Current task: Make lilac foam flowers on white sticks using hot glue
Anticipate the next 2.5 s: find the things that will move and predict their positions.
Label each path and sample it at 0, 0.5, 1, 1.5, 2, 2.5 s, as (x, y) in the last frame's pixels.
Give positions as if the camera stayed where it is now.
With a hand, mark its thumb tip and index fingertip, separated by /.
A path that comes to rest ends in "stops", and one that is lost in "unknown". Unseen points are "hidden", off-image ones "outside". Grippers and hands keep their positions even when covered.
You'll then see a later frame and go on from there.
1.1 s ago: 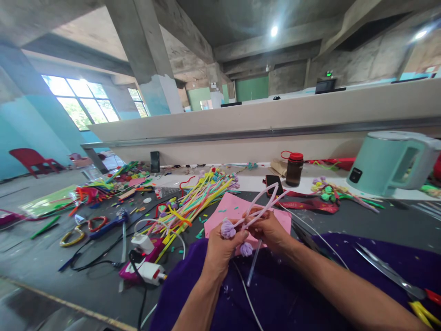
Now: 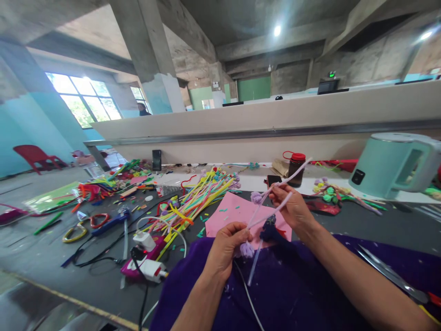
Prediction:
lilac flower on a pale stem: (257, 198) (295, 172) hidden hidden hidden hidden
bunch of lilac flowers on pale stems: (246, 246) (231, 239) (243, 245) (241, 256) (241, 249) (237, 241)
left hand: (250, 233)/(248, 231) (234, 223)/(235, 226) (244, 229)/(246, 233) (247, 240)/(249, 244) (243, 231)/(243, 236) (243, 234)/(243, 234)
right hand: (272, 190)/(273, 189) (308, 168)/(312, 169) (254, 219)/(251, 214) (251, 238)/(248, 232) (245, 229)/(245, 233) (245, 226)/(247, 232)

